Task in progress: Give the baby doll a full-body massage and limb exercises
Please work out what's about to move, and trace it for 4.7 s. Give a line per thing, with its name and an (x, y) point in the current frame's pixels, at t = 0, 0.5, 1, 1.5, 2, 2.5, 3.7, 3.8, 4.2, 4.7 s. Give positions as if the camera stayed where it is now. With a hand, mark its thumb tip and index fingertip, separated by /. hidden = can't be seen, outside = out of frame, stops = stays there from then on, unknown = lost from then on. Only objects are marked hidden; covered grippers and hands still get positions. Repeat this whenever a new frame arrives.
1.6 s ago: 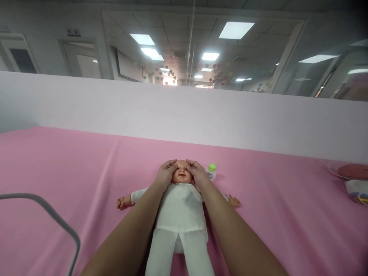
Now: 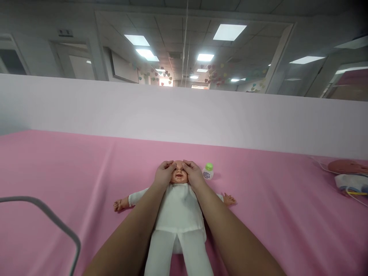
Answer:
left hand: (176, 163)/(174, 163) (174, 164)/(174, 161) (180, 174)/(172, 160) (183, 182)/(174, 163) (177, 179)/(172, 164) (179, 176)/(172, 164) (180, 175)/(172, 164) (181, 177)/(173, 164) (179, 177)/(172, 165) (178, 175)/(171, 164)
right hand: (183, 164)/(183, 161) (184, 166)/(182, 160) (178, 175)/(187, 158) (181, 183)/(188, 162) (186, 180)/(187, 164) (183, 179)/(188, 163) (181, 177)/(187, 163) (180, 179)/(186, 163) (184, 179)/(184, 166) (184, 177)/(185, 165)

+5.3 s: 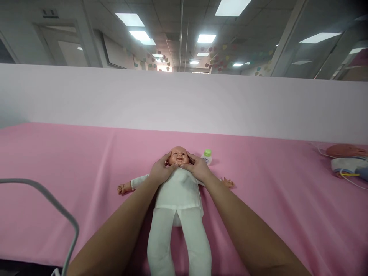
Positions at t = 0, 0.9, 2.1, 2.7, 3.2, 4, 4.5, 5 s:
left hand: (177, 164)/(170, 152) (179, 165)/(169, 153) (177, 166)/(171, 158) (170, 162)/(168, 156) (177, 165)/(170, 158) (169, 159)/(172, 161) (182, 147)/(182, 150) (209, 145)/(210, 152)
right hand: (181, 166)/(184, 152) (179, 168)/(185, 151) (179, 167)/(184, 153) (185, 162)/(184, 153) (179, 166)/(182, 156) (186, 162)/(184, 155) (194, 155)/(190, 153) (212, 158)/(207, 146)

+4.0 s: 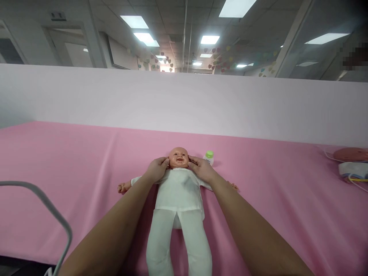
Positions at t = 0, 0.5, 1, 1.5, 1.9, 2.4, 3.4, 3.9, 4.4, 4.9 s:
left hand: (171, 159)/(174, 161) (183, 147)/(183, 150) (211, 146)/(212, 153) (204, 148)/(212, 153) (190, 146)/(200, 154) (160, 169)/(179, 172) (133, 183)/(157, 181) (135, 190)/(159, 187) (151, 188)/(167, 184) (170, 226)/(175, 222)
right hand: (188, 163)/(186, 155) (195, 155)/(192, 154) (214, 159)/(209, 147) (208, 159)/(202, 152) (209, 158)/(204, 151) (154, 214)/(158, 175) outside/(142, 219) outside/(147, 207) outside/(146, 212) (190, 244)/(175, 220)

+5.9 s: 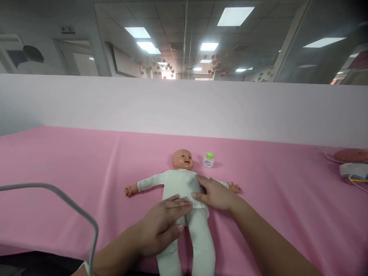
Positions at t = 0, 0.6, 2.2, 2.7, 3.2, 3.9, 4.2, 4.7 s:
left hand: (179, 217)/(186, 206) (177, 176)/(178, 171) (183, 236)/(187, 200) (191, 210)/(193, 183) (176, 183)/(177, 172) (174, 182)/(175, 171) (174, 182)/(175, 172) (180, 214)/(185, 188)

